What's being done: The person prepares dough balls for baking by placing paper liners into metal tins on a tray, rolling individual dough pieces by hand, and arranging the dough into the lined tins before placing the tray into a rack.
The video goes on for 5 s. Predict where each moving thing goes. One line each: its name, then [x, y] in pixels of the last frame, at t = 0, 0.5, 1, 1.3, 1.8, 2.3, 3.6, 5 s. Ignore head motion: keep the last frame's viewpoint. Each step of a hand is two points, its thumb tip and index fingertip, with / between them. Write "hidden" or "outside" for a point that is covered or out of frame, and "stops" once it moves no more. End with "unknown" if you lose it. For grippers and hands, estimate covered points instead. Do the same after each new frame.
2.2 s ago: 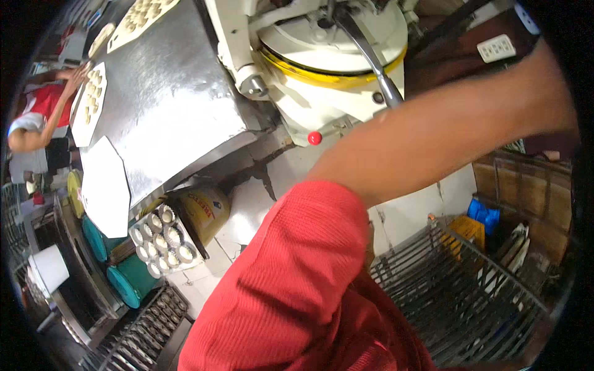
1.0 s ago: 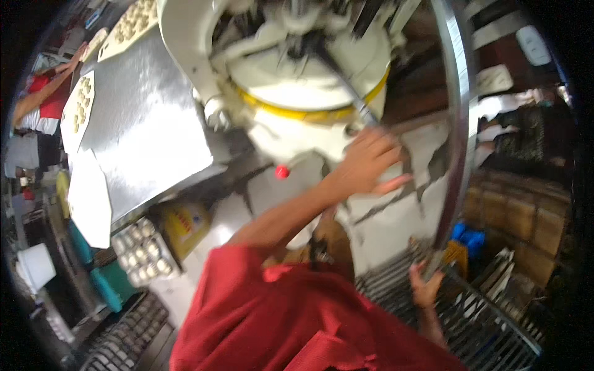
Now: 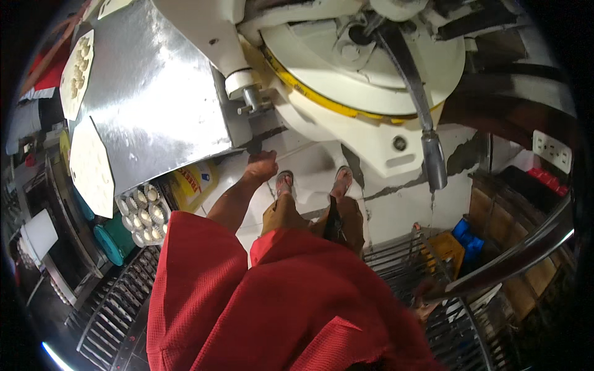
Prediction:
long curved chrome press lever: [520, 258] [518, 260] [517, 258] [518, 258] [524, 251] [519, 255] [548, 212] [520, 141]
lever with red ball knob: [265, 165] [267, 163] [268, 162] [267, 161] [268, 161] [268, 161] [267, 160] [311, 151]
left hand: [273, 165]/[270, 158] [276, 164]/[272, 159] [277, 162]/[274, 157] [276, 161]/[274, 158] [276, 161]/[275, 156] [278, 161]/[277, 156] [278, 161]/[273, 155] [328, 149]/[319, 135]
right hand: [424, 288]/[423, 283] [428, 290]/[433, 279] [430, 284]/[433, 280] [431, 283]/[433, 278] [434, 282]/[435, 279] [437, 284]/[437, 280] [432, 286]/[437, 276] [420, 287]/[422, 286]

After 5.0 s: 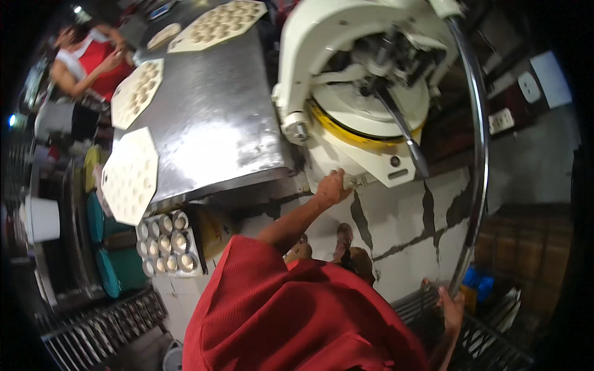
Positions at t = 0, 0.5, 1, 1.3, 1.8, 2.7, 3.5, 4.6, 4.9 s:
white octagonal dough plate: [376, 160] [376, 160] [376, 160] [376, 160] [373, 158] [329, 232] [160, 183] [142, 169] [142, 169]
dough ball: hidden hidden hidden hidden hidden hidden [160, 208] [137, 192] [175, 182]
dough ball: hidden hidden hidden hidden hidden hidden [174, 190] [151, 185] [214, 156]
left hand: [348, 187]/[341, 178] [270, 153]/[264, 149] [261, 154]/[256, 150] [263, 150]/[258, 146] [312, 177]/[313, 182] [256, 257]/[276, 250] [164, 242]/[168, 239] [138, 193]/[131, 184] [171, 180]/[164, 175]
right hand: [441, 289]/[442, 291] [409, 211]/[413, 208] [442, 91]/[443, 93] [477, 76]/[475, 79] [414, 178]/[405, 176] [434, 261]/[427, 257] [207, 218]/[212, 217] [153, 184]/[147, 182] [202, 157]/[201, 151]

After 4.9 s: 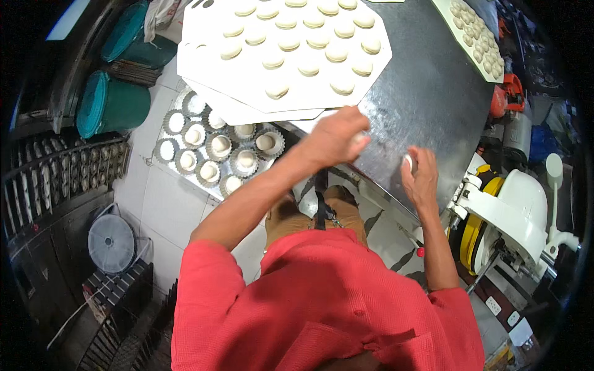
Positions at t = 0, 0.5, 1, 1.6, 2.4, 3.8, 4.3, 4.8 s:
dough ball: [357, 138] [361, 142] [376, 124] [404, 111] [397, 103] [409, 112] stops
dough ball: [410, 163] [419, 178] [438, 151] [433, 107] [447, 113] [450, 124] stops
dough ball: [343, 85] [343, 85] [343, 85] [343, 85] [343, 85] [372, 135] [387, 134] [384, 138]
dough ball: [363, 67] [363, 67] [363, 67] [363, 67] [363, 67] [428, 177] [428, 153] [423, 148]
left hand: [358, 133]/[358, 120] [379, 146]/[381, 141] [391, 129]/[392, 123] [414, 117]/[416, 111] [411, 112]/[413, 108] [380, 141]/[382, 131] [394, 140]/[398, 135] [395, 143]/[397, 136]
right hand: [405, 154]/[409, 146] [413, 165]/[415, 164] [431, 140]/[432, 139] [428, 102]/[429, 101] [439, 104]/[439, 103] [425, 166]/[430, 163] [423, 149]/[424, 146] [419, 144]/[421, 142]

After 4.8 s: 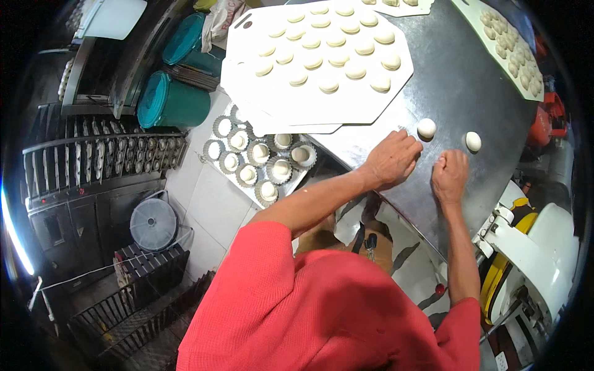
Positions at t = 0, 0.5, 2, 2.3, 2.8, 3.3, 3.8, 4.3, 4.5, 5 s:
dough ball: [402, 156] [399, 161] [373, 155] [386, 150] [401, 123] stops
dough ball: [445, 168] [441, 174] [453, 189] [445, 172] [427, 128] stops
dough ball: [381, 83] [381, 83] [381, 83] [381, 83] [374, 84] [401, 190] [410, 171] [431, 165] [416, 183] [405, 179]
dough ball: [391, 61] [391, 61] [391, 61] [391, 61] [391, 60] [446, 221] [459, 214] [467, 194] [450, 224] [454, 227]
left hand: [414, 162]/[416, 154] [411, 161]/[415, 152] [386, 157]/[400, 138] [388, 159]/[388, 132] [380, 97]/[388, 75] [403, 192]/[407, 180] [417, 181]/[419, 174] [436, 179]/[438, 173] [425, 192]/[427, 186] [418, 189]/[418, 182]
right hand: [443, 164]/[445, 162] [441, 165]/[442, 164] [443, 181]/[445, 179] [439, 177]/[446, 163] [391, 63]/[388, 46] [445, 222]/[454, 212] [461, 203]/[462, 203] [464, 182]/[466, 180] [446, 214]/[449, 211] [454, 213]/[457, 210]

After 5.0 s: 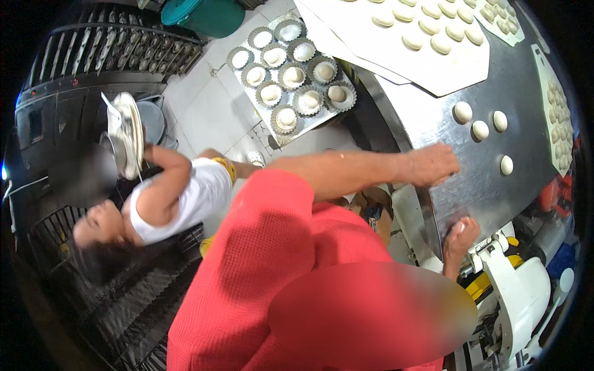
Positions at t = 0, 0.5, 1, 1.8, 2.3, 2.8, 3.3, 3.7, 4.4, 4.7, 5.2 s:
dough ball: [461, 112] [461, 112] [461, 112] [461, 112] [461, 112] [461, 112] [462, 117] [394, 119] [245, 59] [243, 59] [239, 58]
dough ball: [480, 130] [480, 130] [480, 130] [480, 130] [480, 130] [480, 130] [480, 130] [475, 127] [303, 50] stops
dough ball: [441, 164] [436, 156] [438, 147] [450, 150] [437, 154] [434, 105] [443, 106] [369, 128] [237, 68] [257, 42] [272, 43]
dough ball: [459, 232] [469, 224] [479, 210] [470, 211] [471, 209] [471, 206] [486, 173] [488, 143] [314, 50] [295, 34] [290, 30]
left hand: [449, 179]/[452, 173] [438, 169]/[452, 165] [443, 154]/[459, 153] [466, 163]/[475, 154] [442, 169]/[445, 148] [454, 113]/[442, 100] [465, 124]/[452, 103] [390, 127]/[389, 113] [245, 62]/[242, 54] [252, 45]/[252, 36] [270, 44]/[265, 29]
right hand: [464, 219]/[467, 218] [467, 216]/[471, 214] [477, 200]/[479, 200] [477, 182]/[481, 186] [471, 205]/[477, 205] [472, 203]/[475, 194] [485, 162]/[480, 155] [477, 129]/[481, 131] [305, 51]/[312, 43] [296, 37]/[298, 28] [340, 61]/[348, 49]

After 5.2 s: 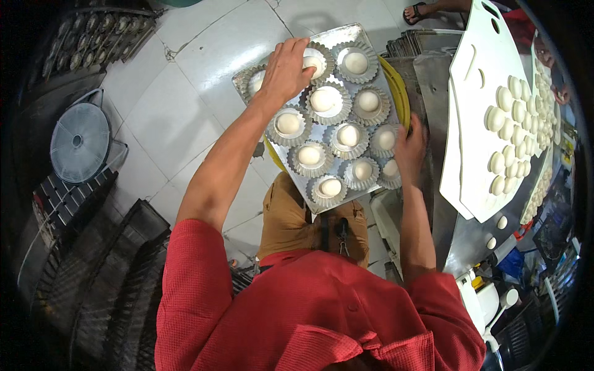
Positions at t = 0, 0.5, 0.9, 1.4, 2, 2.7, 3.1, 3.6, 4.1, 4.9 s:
metal tray of fluted tins: [329, 121] [327, 113] [334, 112] [327, 115] [269, 249] hidden hidden hidden hidden hidden
left hand: [313, 67]/[309, 40] [260, 136]/[249, 134] [278, 160]/[291, 148] [282, 187]/[278, 175] [285, 326]/[262, 314] unknown
right hand: [401, 126]/[414, 113] [412, 150]/[406, 147] [422, 141]/[405, 141] [427, 153]/[411, 139] [462, 95]/[432, 84] unknown

